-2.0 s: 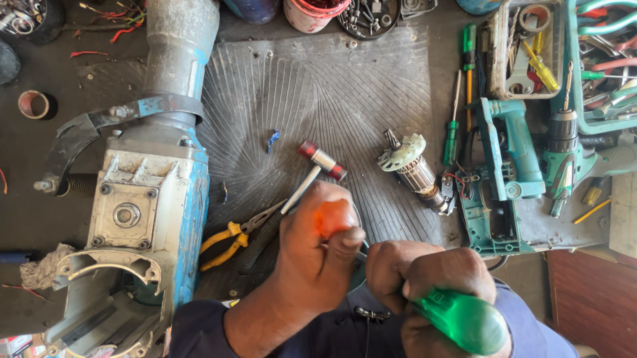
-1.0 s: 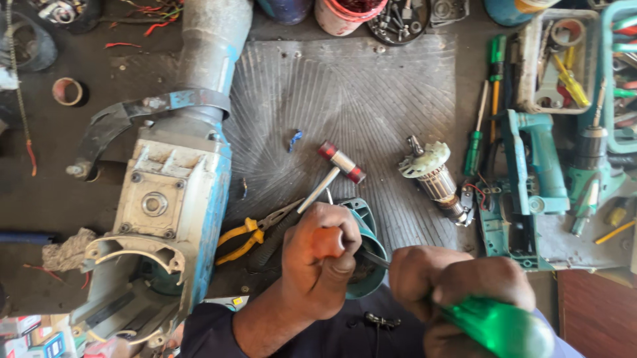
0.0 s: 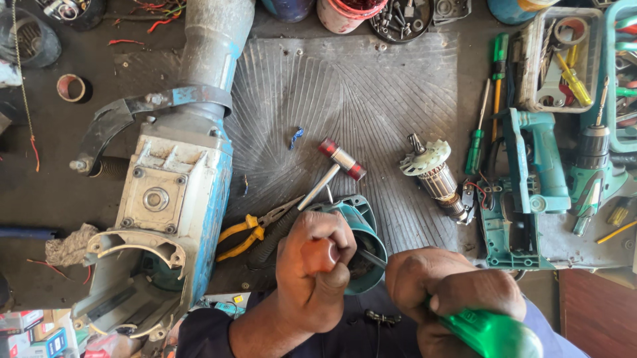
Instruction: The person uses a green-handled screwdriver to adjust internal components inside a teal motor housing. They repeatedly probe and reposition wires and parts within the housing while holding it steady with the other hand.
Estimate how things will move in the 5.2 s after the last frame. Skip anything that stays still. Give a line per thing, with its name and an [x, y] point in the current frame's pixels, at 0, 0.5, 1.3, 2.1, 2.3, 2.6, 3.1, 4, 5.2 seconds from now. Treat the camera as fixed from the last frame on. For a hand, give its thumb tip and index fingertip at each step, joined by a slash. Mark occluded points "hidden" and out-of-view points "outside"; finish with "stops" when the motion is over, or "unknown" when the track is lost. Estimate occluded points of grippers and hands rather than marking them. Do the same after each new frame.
large green-handled screwdriver: [473, 328] [475, 318] [475, 324] [461, 331] [471, 330] [491, 329] [502, 346] [468, 332] [479, 338]
orange-handled screwdriver: [320, 256] [313, 250] [325, 253] [335, 259] [327, 279] [318, 261] [318, 267] [313, 262] [310, 277]
left hand: [341, 272]/[343, 240] [336, 264]/[333, 242] [353, 271]/[349, 235] [363, 270]/[356, 233] [354, 294]/[353, 248] [342, 280]/[346, 241] [338, 283]/[342, 248] [335, 285]/[340, 246] [328, 300]/[334, 258]
right hand: [419, 329]/[449, 306] [419, 333]/[455, 305] [418, 335]/[447, 309] [434, 330]/[433, 298] [458, 345]/[439, 295] [428, 337]/[456, 301] [446, 335]/[472, 313] outside/[447, 302] [430, 349]/[455, 321]

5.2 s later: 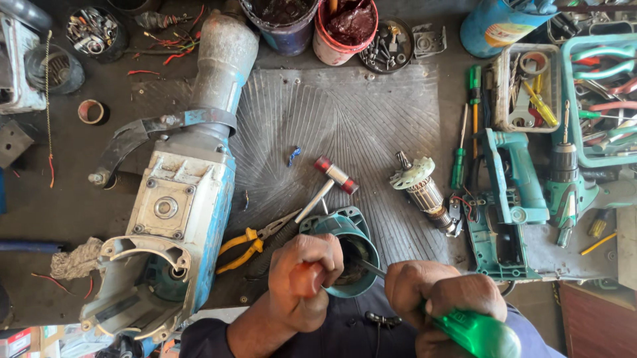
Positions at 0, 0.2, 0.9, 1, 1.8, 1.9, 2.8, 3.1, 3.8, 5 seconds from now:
large green-handled screwdriver: [461, 327] [460, 324] [458, 323] [460, 326] [458, 325] [459, 324] [455, 323] [464, 311] [468, 314] [459, 328]
orange-handled screwdriver: [307, 278] [305, 274] [326, 294] [317, 295] [315, 286] [318, 286] [295, 315] [302, 273] [295, 283] [299, 277]
left hand: [322, 297]/[329, 262] [321, 295]/[330, 260] [344, 305]/[345, 269] [336, 309]/[340, 274] [334, 302]/[337, 264] [339, 303]/[339, 265] [329, 297]/[323, 282] [325, 285]/[328, 253] [307, 305]/[320, 262] [314, 293]/[324, 257]
right hand: [418, 342]/[438, 311] [414, 341]/[433, 307] [410, 339]/[436, 308] [408, 342]/[434, 313] [408, 323]/[433, 300] [404, 328]/[428, 302] [408, 337]/[430, 306] [410, 321]/[439, 294] [411, 329]/[442, 299] [405, 337]/[434, 312]

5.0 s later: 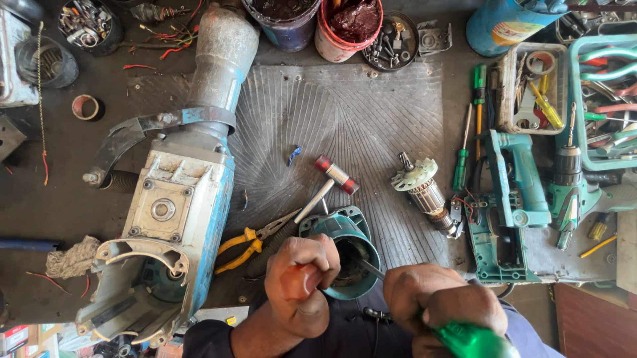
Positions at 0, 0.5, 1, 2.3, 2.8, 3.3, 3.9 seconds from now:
large green-handled screwdriver: [462, 338] [474, 329] [471, 335] [463, 324] [463, 326] [465, 329] [428, 312]
orange-handled screwdriver: [300, 281] [299, 281] [301, 282] [318, 277] [309, 276] [317, 271] [297, 290]
left hand: [315, 299]/[324, 260] [316, 296]/[325, 262] [318, 299]/[327, 263] [332, 298]/[338, 256] [318, 296]/[332, 257] [336, 289]/[338, 254] [308, 308]/[327, 264]
right hand: [407, 345]/[437, 321] [439, 342]/[450, 318] [435, 315]/[426, 319] [415, 340]/[436, 311] [414, 339]/[437, 312] [414, 341]/[436, 308] [395, 311]/[405, 294]

